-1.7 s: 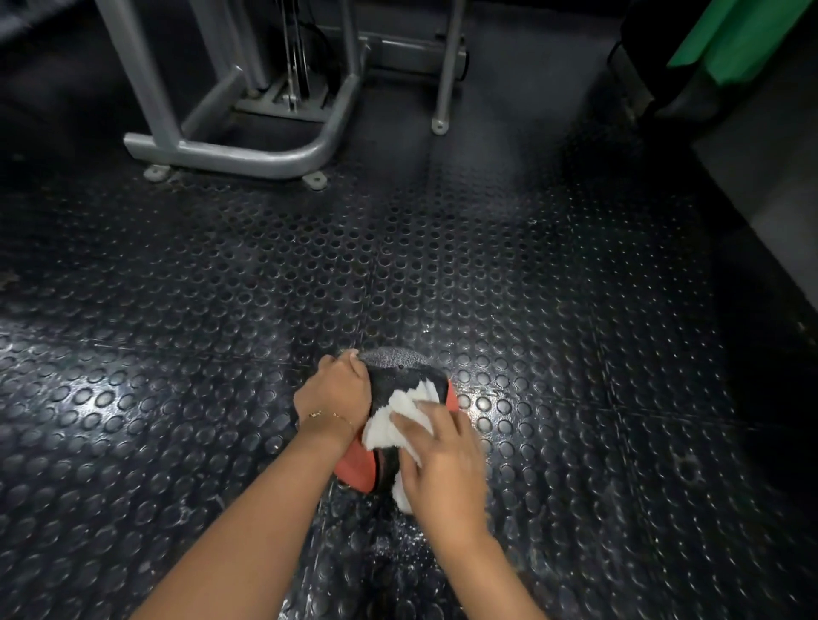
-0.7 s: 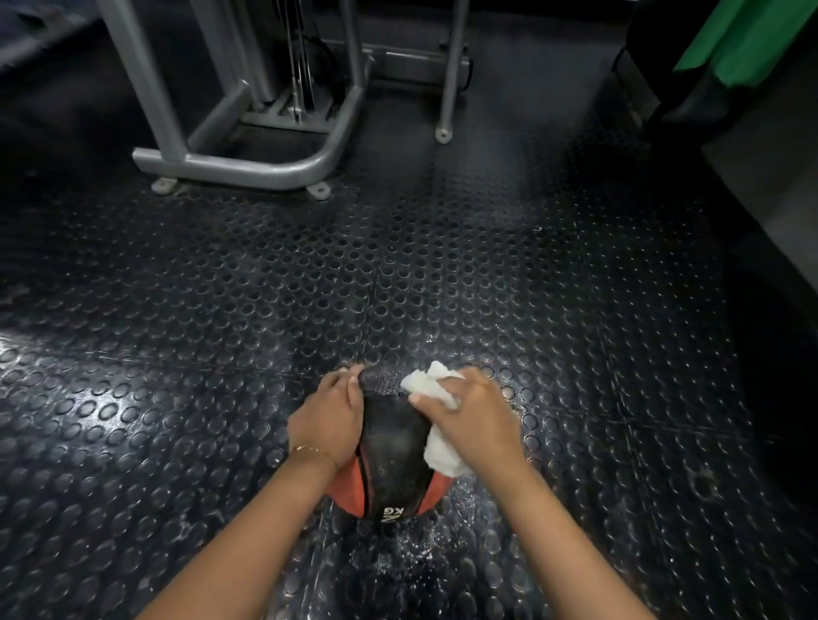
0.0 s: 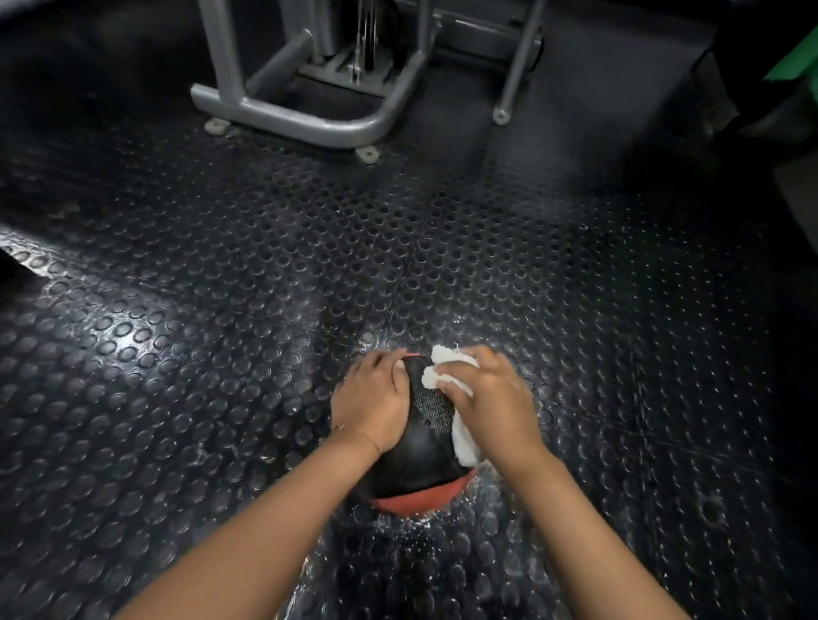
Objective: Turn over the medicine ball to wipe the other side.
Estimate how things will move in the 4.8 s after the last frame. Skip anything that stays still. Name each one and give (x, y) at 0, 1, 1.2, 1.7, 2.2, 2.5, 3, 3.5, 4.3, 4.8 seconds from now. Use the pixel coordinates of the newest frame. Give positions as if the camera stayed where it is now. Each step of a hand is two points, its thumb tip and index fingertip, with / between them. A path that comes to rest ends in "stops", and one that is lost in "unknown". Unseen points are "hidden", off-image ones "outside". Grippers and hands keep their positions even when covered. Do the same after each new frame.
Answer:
orange and black medicine ball: (410, 435) (408, 430) (409, 419) (412, 417) (419, 417) (420, 410) (421, 412) (421, 411) (419, 399) (420, 397)
white cleaning wipe: (456, 390) (458, 377) (477, 381) (460, 390) (492, 387) (496, 395) (478, 370) (470, 367) (467, 366) (495, 373)
left hand: (395, 356)/(404, 343) (392, 333)/(405, 322) (384, 354)/(391, 334) (400, 355)/(412, 338) (420, 358)/(434, 338) (412, 341)/(425, 330) (419, 344)/(428, 330) (421, 345)/(433, 330) (407, 324)/(414, 317) (397, 326)/(395, 325)
right hand: (439, 384)/(434, 371) (441, 350)/(439, 335) (464, 358)/(462, 345) (447, 390)/(448, 379) (482, 371)/(478, 363) (491, 355)/(489, 341) (467, 360)/(467, 345) (470, 368)/(471, 353) (475, 373)/(470, 347) (498, 370)/(500, 369)

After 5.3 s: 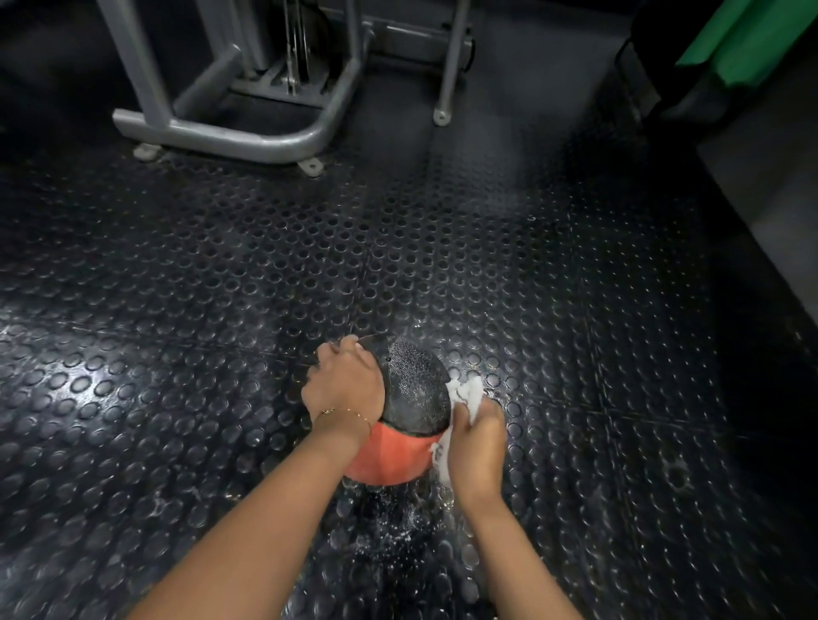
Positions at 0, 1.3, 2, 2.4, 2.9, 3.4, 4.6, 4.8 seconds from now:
orange and black medicine ball: (382, 410) (380, 439) (380, 446) (388, 441) (392, 443) (370, 434) (381, 452) (379, 452)
white cleaning wipe: (460, 407) (418, 387) (415, 395) (427, 380) (442, 381) (436, 405) (431, 455) (442, 417)
left hand: (353, 341)/(353, 336) (345, 382)/(348, 371) (364, 385)/(369, 371) (377, 375)/(381, 363) (380, 373)/(385, 361) (368, 387)/(379, 349) (382, 388)/(391, 367) (381, 388)/(389, 369)
right hand: (462, 402)/(459, 406) (417, 373)/(426, 359) (415, 385)/(412, 362) (431, 374)/(433, 360) (429, 375)/(441, 358) (433, 396)/(432, 365) (435, 449)/(435, 413) (442, 403)/(450, 376)

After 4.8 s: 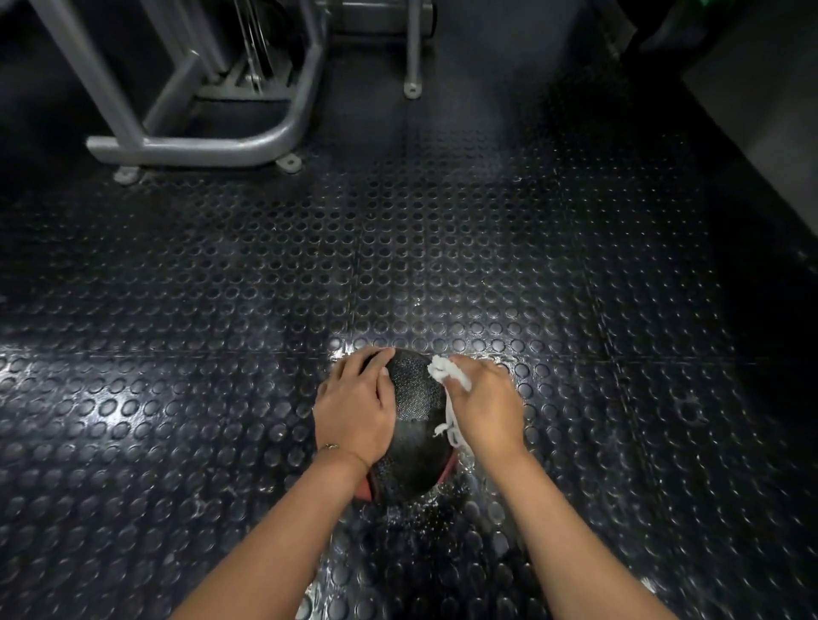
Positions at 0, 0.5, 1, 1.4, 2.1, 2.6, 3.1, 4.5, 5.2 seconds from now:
orange and black medicine ball: (392, 428) (386, 426) (383, 427) (381, 423) (386, 428) (385, 438) (384, 445) (391, 424) (397, 421)
white cleaning wipe: (449, 387) (438, 381) (438, 407) (443, 398) (423, 358) (435, 373) (437, 395) (434, 369) (439, 368)
left hand: (384, 368)/(392, 349) (370, 363)/(380, 343) (370, 359)/(382, 341) (370, 359)/(381, 339) (376, 376)/(391, 357) (390, 387)/(402, 366) (369, 405)/(368, 373) (378, 381)/(375, 342) (388, 375)/(383, 345)
right hand: (447, 373)/(451, 347) (434, 368)/(437, 348) (438, 410)/(426, 380) (438, 385)/(432, 361) (415, 348)/(411, 336) (430, 364)/(421, 358) (413, 381)/(402, 377) (429, 360)/(424, 337) (438, 358)/(434, 337)

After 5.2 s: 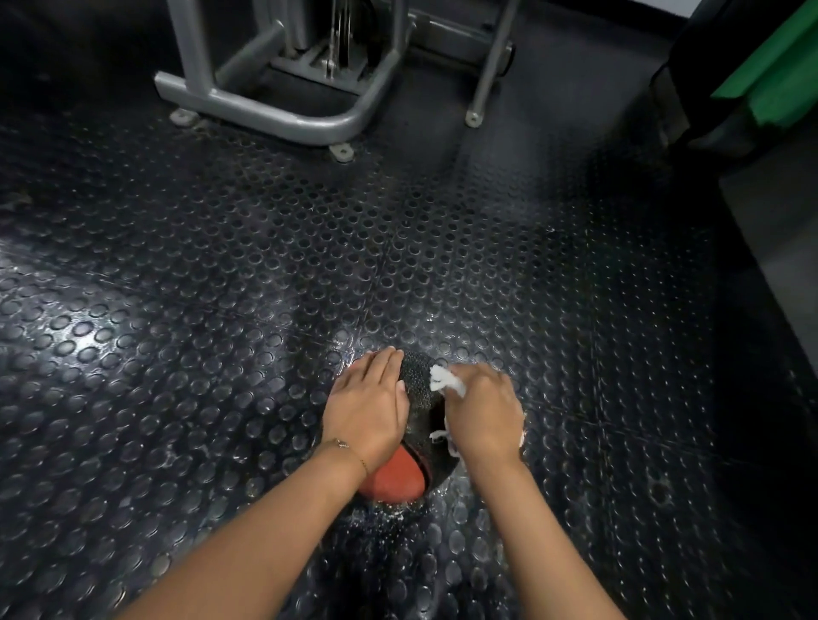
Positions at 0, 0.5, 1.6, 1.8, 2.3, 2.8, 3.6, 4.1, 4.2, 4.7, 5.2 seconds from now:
orange and black medicine ball: (395, 427) (393, 432) (369, 437) (360, 421) (350, 404) (355, 397) (381, 399) (371, 397) (372, 398) (368, 402) (351, 407)
white cleaning wipe: (447, 387) (439, 413) (418, 402) (417, 381) (395, 393) (394, 407) (432, 396) (428, 403) (385, 409) (414, 399) (423, 420)
left hand: (401, 380)/(397, 350) (396, 396)/(394, 377) (360, 383)/(353, 353) (333, 345)/(332, 341) (318, 330)/(316, 347) (321, 327)/(319, 330) (373, 318)/(374, 324) (342, 322)/(340, 327) (344, 325)/(339, 330) (329, 336)/(327, 339) (325, 336)/(318, 324)
right hand: (450, 377)/(450, 356) (449, 403)/(445, 381) (416, 389)/(415, 363) (411, 369)/(408, 351) (398, 390)/(390, 365) (399, 412)/(393, 387) (433, 400)/(435, 373) (433, 405)/(429, 377) (395, 426)/(385, 391) (416, 397)/(415, 372) (417, 401)/(421, 383)

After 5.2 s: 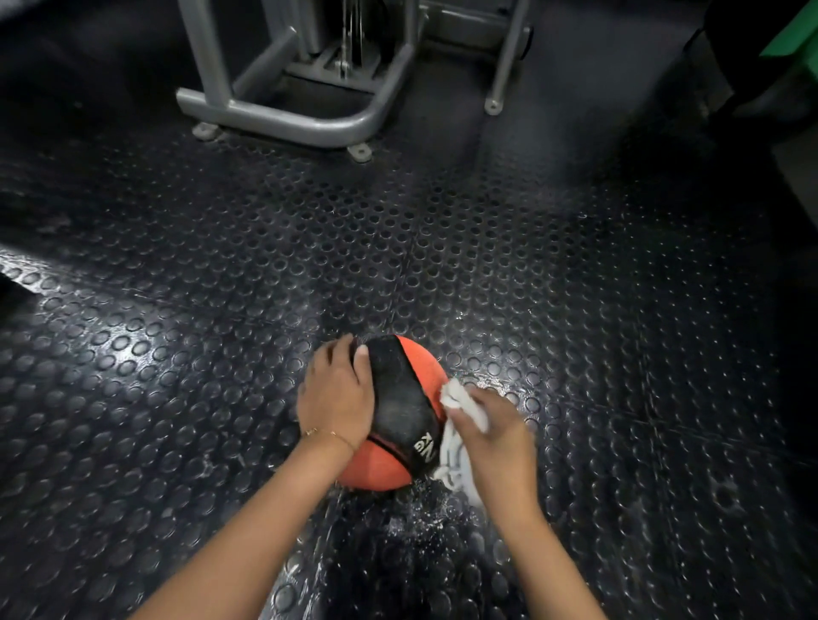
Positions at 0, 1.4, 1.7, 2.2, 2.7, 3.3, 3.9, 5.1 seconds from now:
orange and black medicine ball: (382, 413) (376, 445) (378, 444) (382, 444) (381, 441) (377, 437) (380, 455) (397, 448)
white cleaning wipe: (459, 426) (430, 434) (427, 440) (431, 421) (429, 411) (421, 437) (425, 405) (464, 401)
left hand: (353, 341)/(345, 328) (356, 380)/(361, 354) (361, 376)/(369, 348) (367, 373)/(377, 346) (373, 368)/(387, 341) (343, 367)/(341, 354) (352, 397)/(366, 365) (378, 373)/(393, 358)
right hand: (451, 406)/(455, 386) (424, 420)/(418, 401) (429, 440)/(417, 417) (431, 421)/(420, 400) (429, 406)/(420, 387) (404, 422)/(400, 404) (415, 390)/(407, 371) (452, 379)/(445, 368)

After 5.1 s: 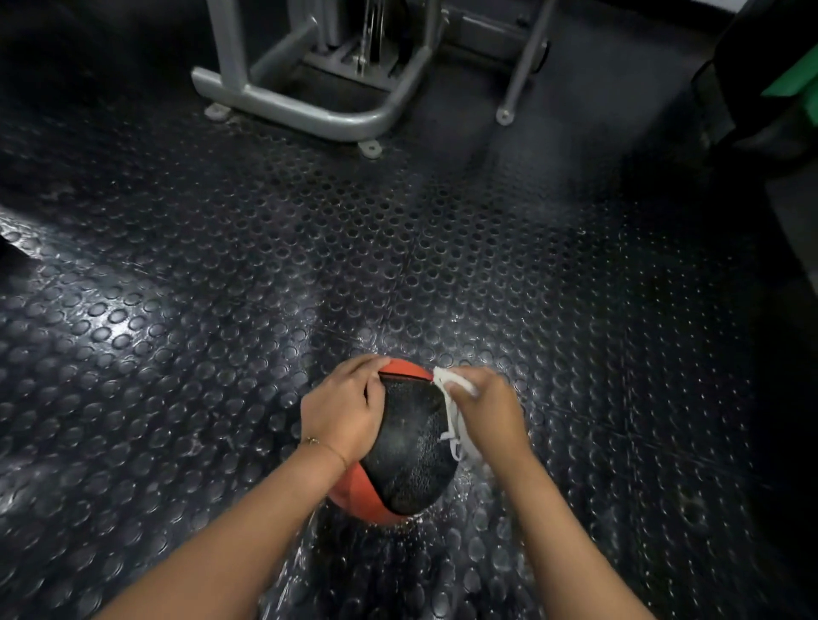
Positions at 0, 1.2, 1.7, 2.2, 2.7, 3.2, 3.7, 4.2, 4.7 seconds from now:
orange and black medicine ball: (387, 440) (414, 369) (407, 380) (397, 402) (403, 410) (407, 413) (400, 410) (404, 415) (401, 428)
white cleaning wipe: (455, 400) (442, 400) (439, 410) (470, 426) (443, 431) (461, 420) (449, 412) (451, 401) (458, 417)
left hand: (376, 367)/(390, 354) (411, 317)/(410, 297) (396, 339)/(395, 307) (392, 352)/(384, 327) (408, 374)/(391, 341) (419, 380)/(403, 347) (409, 377)/(396, 344) (412, 384)/(401, 348) (409, 370)/(409, 338)
right hand: (446, 378)/(439, 367) (442, 400)/(437, 374) (438, 408)/(434, 381) (473, 399)/(473, 379) (445, 431)/(442, 402) (462, 408)/(462, 384) (449, 401)/(447, 379) (453, 375)/(454, 356) (438, 433)/(454, 385)

